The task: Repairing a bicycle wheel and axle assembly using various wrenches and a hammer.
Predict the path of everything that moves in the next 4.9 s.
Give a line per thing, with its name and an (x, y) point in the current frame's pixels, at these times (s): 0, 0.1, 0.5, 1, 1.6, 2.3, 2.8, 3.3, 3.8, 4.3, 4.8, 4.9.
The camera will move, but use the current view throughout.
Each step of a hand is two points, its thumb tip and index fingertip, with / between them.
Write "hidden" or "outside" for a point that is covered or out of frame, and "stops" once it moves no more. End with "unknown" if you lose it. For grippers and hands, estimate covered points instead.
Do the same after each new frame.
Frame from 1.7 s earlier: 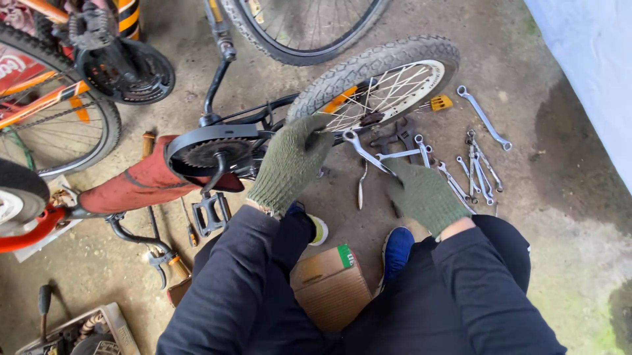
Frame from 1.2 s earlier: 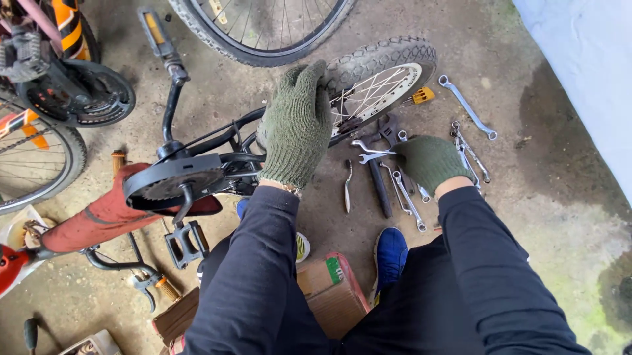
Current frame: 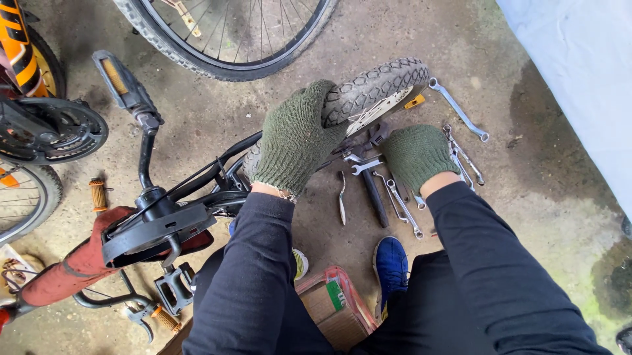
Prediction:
silver offset ring wrench: (373, 161) (372, 160) (372, 160) (380, 160) (381, 159) (385, 145) (384, 139) (388, 145) (400, 154) (406, 149) (418, 139) (414, 142)
left hand: (345, 124)/(333, 86) (343, 123)/(331, 88) (336, 128)/(323, 99) (331, 132)/(316, 104) (326, 135)/(311, 93) (336, 124)/(321, 88) (339, 122)/(324, 89) (338, 127)/(321, 96) (334, 134)/(323, 83) (413, 172)/(420, 124) (440, 140)/(432, 141) (432, 144)/(426, 138)
right hand: (386, 132)/(387, 100) (388, 139)/(390, 141) (380, 151)/(386, 137) (387, 135)/(400, 109) (422, 99)/(419, 100) (450, 102)/(409, 125) (417, 102)/(409, 111) (425, 117)/(418, 127) (415, 139)/(417, 124) (424, 152)/(414, 145) (446, 132)/(442, 128) (420, 137)/(417, 137)

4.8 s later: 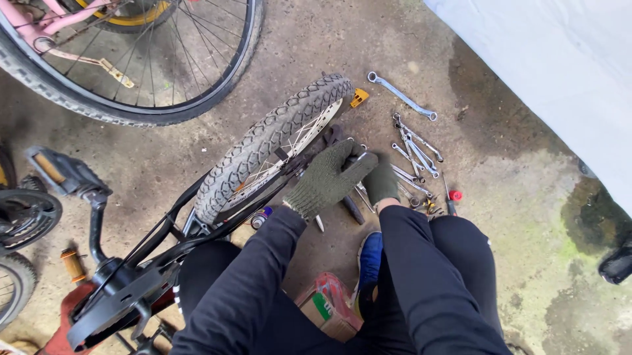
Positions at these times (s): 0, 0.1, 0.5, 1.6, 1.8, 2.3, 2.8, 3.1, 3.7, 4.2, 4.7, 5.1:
silver offset ring wrench: (354, 160) (352, 162) (342, 157) (324, 155) (325, 154) (333, 149) (336, 147) (335, 146) (334, 145) (336, 145) (346, 136) (344, 138)
dark ball-peen hammer: (352, 206) (351, 209) (345, 207) (329, 200) (346, 208) (444, 196) (411, 199) (421, 184) (396, 189) (417, 198) (362, 203) (360, 197)
left hand: (372, 159)/(366, 161) (366, 164)/(362, 157) (337, 162)/(333, 150) (311, 182)/(313, 159) (310, 181)/(313, 162) (315, 173)/(319, 159) (315, 174)/(317, 158) (313, 173)/(315, 158) (314, 170)/(319, 152) (319, 168)/(320, 153) (317, 170)/(317, 161) (318, 169)/(319, 160)
right hand: (392, 134)/(390, 129) (372, 141)/(371, 139) (334, 179)/(342, 179) (326, 218)/(337, 224) (347, 231)/(356, 236) (426, 217)/(436, 200) (397, 225)/(407, 210) (407, 217)/(433, 189) (377, 224)/(408, 194) (398, 212)/(406, 207) (366, 227)/(376, 197) (351, 214)/(378, 189)

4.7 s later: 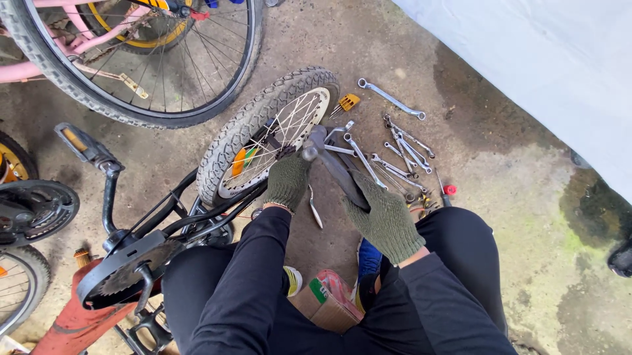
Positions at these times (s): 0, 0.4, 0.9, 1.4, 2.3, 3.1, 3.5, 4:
dark ball-peen hammer: (346, 183) (344, 181) (373, 168) (382, 172) (369, 185) (378, 188) (397, 176) (393, 177)
left hand: (308, 164)/(309, 158) (309, 163)/(310, 157) (313, 156)/(312, 149) (340, 142)/(340, 130) (349, 137)/(345, 133) (345, 136)/(345, 131) (348, 133)/(345, 129) (348, 132)/(348, 126)
right hand: (349, 203)/(356, 175) (336, 194)/(361, 172) (360, 183)/(372, 164) (376, 176)/(381, 165) (360, 181)/(353, 167) (375, 180)/(372, 192) (393, 161)/(390, 170) (386, 169)/(387, 179)

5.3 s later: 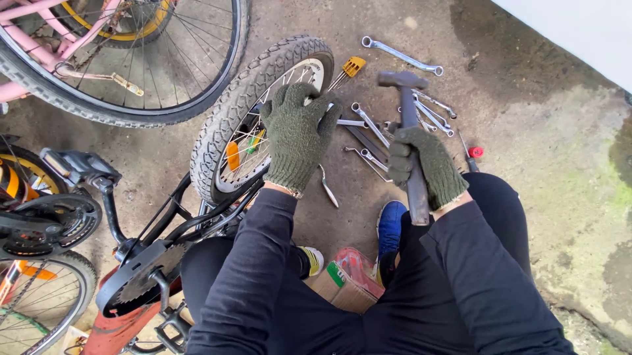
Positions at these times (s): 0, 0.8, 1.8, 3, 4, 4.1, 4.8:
dark ball-peen hammer: (412, 146) (389, 161) (391, 156) (376, 168) (378, 167) (399, 155) (366, 182)
left hand: (335, 110)/(332, 104) (338, 110)/(331, 98) (333, 109)/(329, 96) (335, 104)/(329, 98) (333, 110)/(331, 98) (334, 110)/(331, 98) (331, 109)/(326, 85)
right hand: (401, 121)/(410, 140) (376, 155)/(375, 161) (381, 141)/(385, 147) (349, 159)/(369, 174) (368, 155)/(374, 165) (389, 133)/(394, 151) (354, 176)/(361, 189)

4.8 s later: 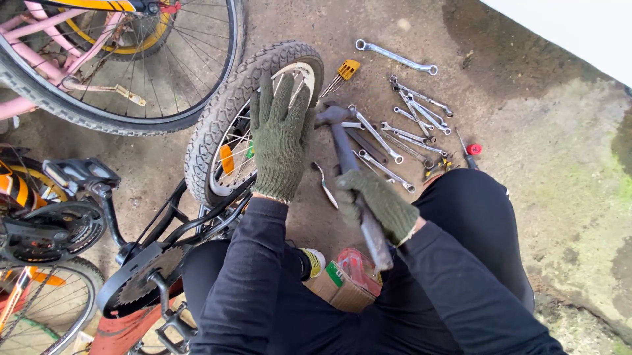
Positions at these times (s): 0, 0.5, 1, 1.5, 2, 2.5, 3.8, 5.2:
dark ball-peen hammer: (353, 182) (376, 166) (383, 155) (357, 177) (343, 186) (338, 179) (349, 173) (345, 172)
left hand: (316, 112)/(309, 89) (312, 117)/(308, 91) (310, 120)/(308, 95) (308, 121)/(303, 92) (305, 122)/(291, 90) (307, 125)/(292, 92) (296, 127)/(281, 95) (283, 144)/(263, 115)
right hand: (340, 176)/(348, 189) (363, 149)/(372, 165) (372, 143)/(373, 149) (346, 181)/(344, 189) (327, 194)/(328, 189) (323, 185)/(328, 182) (328, 176)/(334, 174) (328, 181)/(335, 167)

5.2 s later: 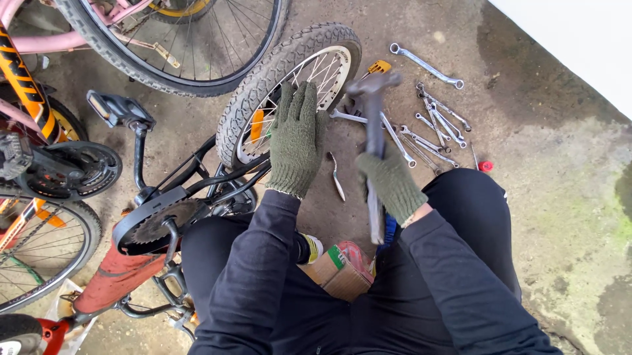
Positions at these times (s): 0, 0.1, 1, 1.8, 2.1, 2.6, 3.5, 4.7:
silver offset ring wrench: hidden hidden hidden (311, 139) (312, 137) (307, 143) (303, 149) (296, 155)
dark ball-peen hammer: (374, 156) (352, 180) (358, 184) (369, 161) (358, 179) (357, 178) (353, 186) (338, 189)
left hand: (324, 117)/(313, 86) (319, 118)/(305, 86) (309, 121)/(293, 97) (303, 126)/(287, 105) (299, 129)/(285, 109) (295, 133)/(282, 112) (284, 139)/(276, 122) (281, 167)/(280, 176)
right hand: (357, 161)/(364, 151) (344, 190)/(342, 184) (348, 195)/(346, 176) (351, 166)/(354, 157) (345, 186)/(351, 177) (344, 190)/(345, 180) (331, 191)/(349, 177) (316, 202)/(335, 181)

